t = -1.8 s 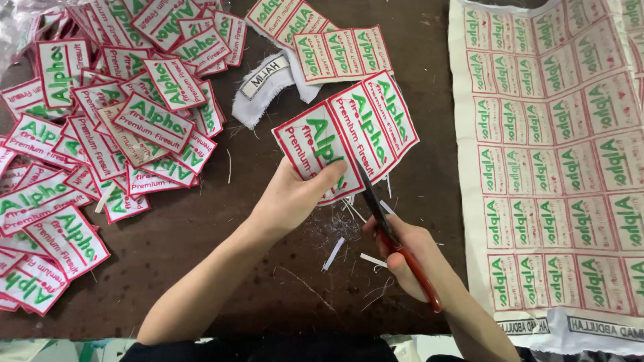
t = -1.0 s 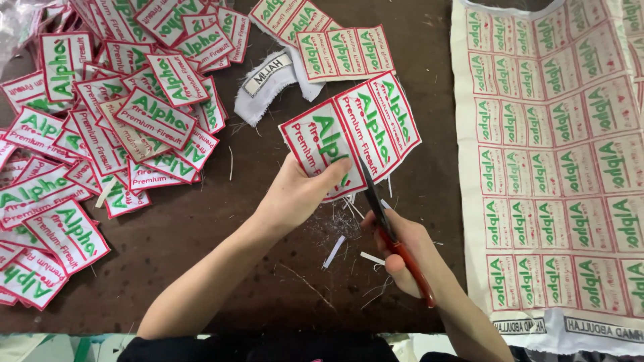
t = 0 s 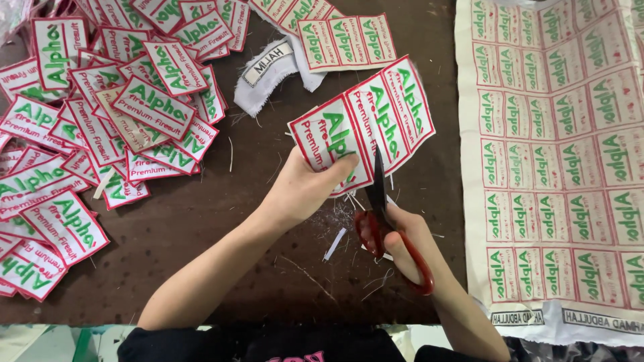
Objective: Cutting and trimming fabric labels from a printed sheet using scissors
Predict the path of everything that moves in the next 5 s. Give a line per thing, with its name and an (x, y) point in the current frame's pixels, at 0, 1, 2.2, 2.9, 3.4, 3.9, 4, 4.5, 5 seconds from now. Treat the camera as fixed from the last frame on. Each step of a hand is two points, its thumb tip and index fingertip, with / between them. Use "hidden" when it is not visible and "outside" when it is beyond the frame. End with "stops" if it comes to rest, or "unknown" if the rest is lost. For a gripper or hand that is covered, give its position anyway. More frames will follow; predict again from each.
single Alpha fabric label: (330, 146) (329, 148) (341, 166) (345, 174) (349, 178) (346, 177) (344, 179) (348, 183) (351, 191)
strip of joined Alpha labels: (389, 116) (391, 120) (421, 130) (424, 143) (429, 152) (416, 146) (417, 148) (426, 156) (432, 171)
left hand: (358, 163)/(364, 142) (353, 168)/(358, 148) (357, 160)/(341, 161) (362, 165)/(351, 168) (361, 179)/(356, 173) (359, 159)/(355, 154) (355, 162)/(350, 159) (355, 164)/(349, 165) (361, 173)/(354, 174)
right hand: (390, 238)/(356, 230) (389, 249)/(368, 237) (392, 236)/(369, 232) (393, 234)/(369, 232) (386, 231)/(360, 223) (380, 231)/(363, 232) (376, 230)/(362, 231) (380, 230)/(364, 235) (382, 226)/(362, 235)

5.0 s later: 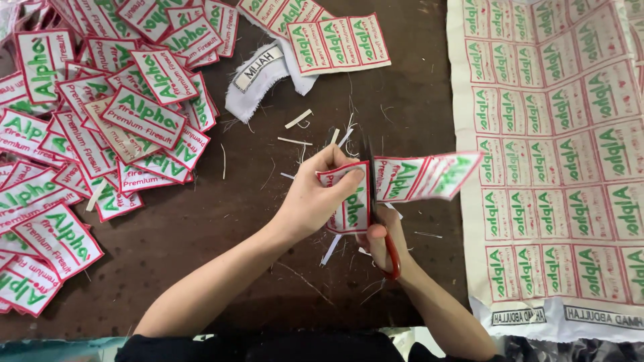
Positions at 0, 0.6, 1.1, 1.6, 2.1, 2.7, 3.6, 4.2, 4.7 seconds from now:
red-handled scissors: (373, 213) (401, 190) (434, 177) (424, 191) (373, 215) stops
single Alpha fabric label: (345, 196) (329, 164) (350, 169) (318, 154) (306, 155) (307, 161) (308, 169) (314, 175) (321, 181)
strip of joined Alpha labels: (423, 177) (386, 185) stops
left hand: (355, 178)/(347, 179) (321, 133)/(340, 124) (373, 189)/(382, 179) (354, 157)/(357, 182) (356, 154)/(349, 181) (354, 156)/(356, 177) (354, 171)/(350, 171) (358, 173)/(351, 175) (371, 193)/(370, 182)
right hand: (377, 231)/(358, 239) (370, 198)/(359, 201) (391, 184)/(387, 179) (406, 193)/(382, 210) (378, 236)/(343, 228) (382, 238)/(357, 240) (385, 246)/(352, 239) (383, 240)/(357, 244) (386, 236)/(361, 244)

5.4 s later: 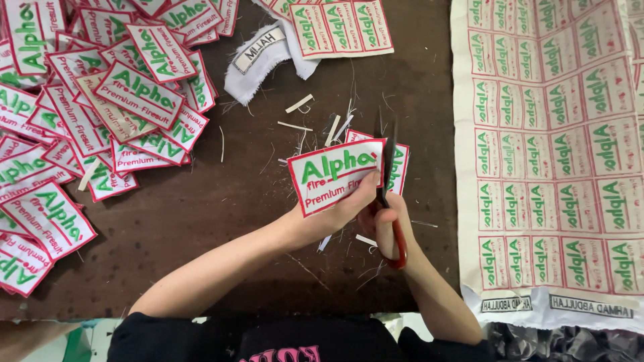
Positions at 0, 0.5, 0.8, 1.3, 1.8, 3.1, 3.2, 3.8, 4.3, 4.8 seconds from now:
red-handled scissors: (383, 199) (382, 195) (380, 197) (381, 196) (381, 196) (421, 183) (425, 180) (378, 198) (380, 202) (373, 196)
single Alpha fabric label: (336, 175) (333, 166) (334, 167) (339, 174) (338, 174) (371, 164) (381, 169) (309, 121) (314, 120) (304, 116)
left hand: (384, 182)/(381, 166) (374, 163)/(367, 160) (366, 166)/(367, 166) (374, 171)/(373, 176) (376, 171)/(375, 174) (373, 163)/(373, 155) (395, 190)/(393, 167) (344, 150)/(348, 155) (348, 147)/(338, 157) (340, 143)/(327, 152)
right hand: (394, 217)/(367, 229) (389, 218)/(361, 221) (385, 218)/(354, 211) (390, 228)/(357, 212) (391, 217)/(364, 220) (380, 185)/(371, 199) (379, 186)/(373, 191) (383, 230)/(354, 220) (393, 228)/(372, 223) (384, 225)/(376, 220)

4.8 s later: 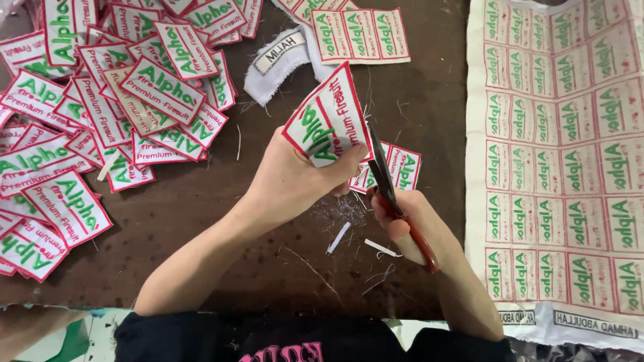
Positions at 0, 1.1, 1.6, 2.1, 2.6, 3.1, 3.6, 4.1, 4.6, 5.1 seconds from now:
red-handled scissors: (390, 201) (386, 200) (387, 200) (390, 198) (385, 200) (386, 198) (387, 197) (391, 194) (457, 184) (477, 177)
single Alpha fabric label: (330, 120) (340, 126) (345, 129) (348, 135) (331, 120) (332, 118) (332, 119) (332, 113) (333, 104) (264, 15)
left hand: (363, 148)/(351, 155) (369, 160)/(357, 171) (371, 163)/(360, 171) (372, 169)/(362, 181) (362, 146)/(348, 159) (362, 142)/(352, 157) (357, 150)/(350, 158) (355, 143)/(349, 150) (338, 121)/(335, 120) (262, 53)/(259, 61)
right hand: (404, 229)/(390, 225) (406, 228)/(378, 214) (406, 227)/(388, 220) (401, 226)/(390, 223) (404, 230)/(362, 219) (407, 227)/(383, 222) (396, 228)/(376, 217) (400, 221)/(384, 225) (481, 165)/(441, 200) (502, 167)/(461, 196)

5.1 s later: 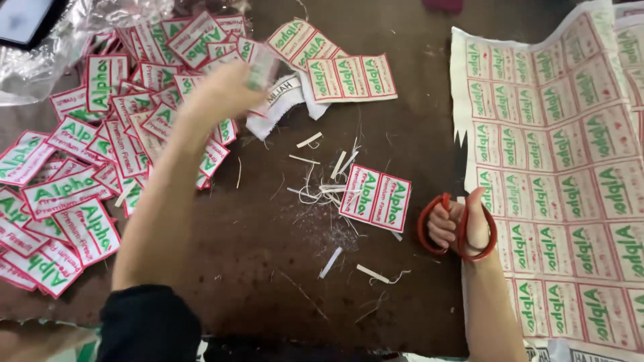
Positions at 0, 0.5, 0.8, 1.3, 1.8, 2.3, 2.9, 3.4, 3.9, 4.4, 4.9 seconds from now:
red-handled scissors: (460, 201) (459, 199) (455, 198) (460, 190) (453, 201) (440, 189) (481, 153) (398, 207) (376, 210) (372, 197) (372, 194)
single Alpha fabric label: (261, 68) (192, 87) stops
strip of joined Alpha labels: (375, 198) (375, 198) (375, 198) (375, 198) (384, 194) (374, 151) (414, 136) (315, 85) (335, 106) (322, 96) (324, 97)
left hand: (255, 98)/(253, 105) (450, 291)/(486, 296) (475, 256)/(494, 256) (468, 251)/(463, 249) (371, 218)/(369, 173) (380, 156)/(353, 147) (371, 230)/(374, 143) (310, 120)/(324, 118) (324, 142)/(332, 137) (311, 133)/(319, 126) (316, 130)/(321, 143)
right hand: (482, 190)/(448, 220) (476, 187)/(452, 225) (475, 187)/(438, 215) (465, 183)/(443, 215) (464, 189)/(432, 215) (435, 178)/(396, 197) (419, 133)/(431, 124) (380, 230)/(372, 213) (373, 229)/(360, 223) (357, 217)/(360, 211) (375, 213)/(354, 210)

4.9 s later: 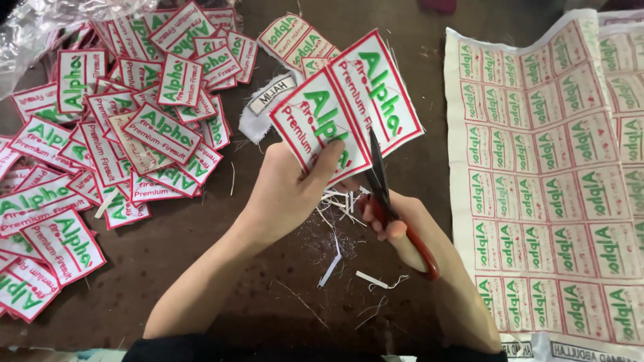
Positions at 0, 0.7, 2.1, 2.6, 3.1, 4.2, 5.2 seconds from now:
strip of joined Alpha labels: (346, 109) (343, 109) (355, 120) (359, 125) (363, 125) (364, 137) (358, 141)
left hand: (334, 143)/(340, 157) (338, 148)/(344, 166) (355, 163)/(352, 175) (358, 164)/(357, 172) (355, 165)/(357, 169) (352, 168)/(358, 168) (356, 151)/(349, 165)

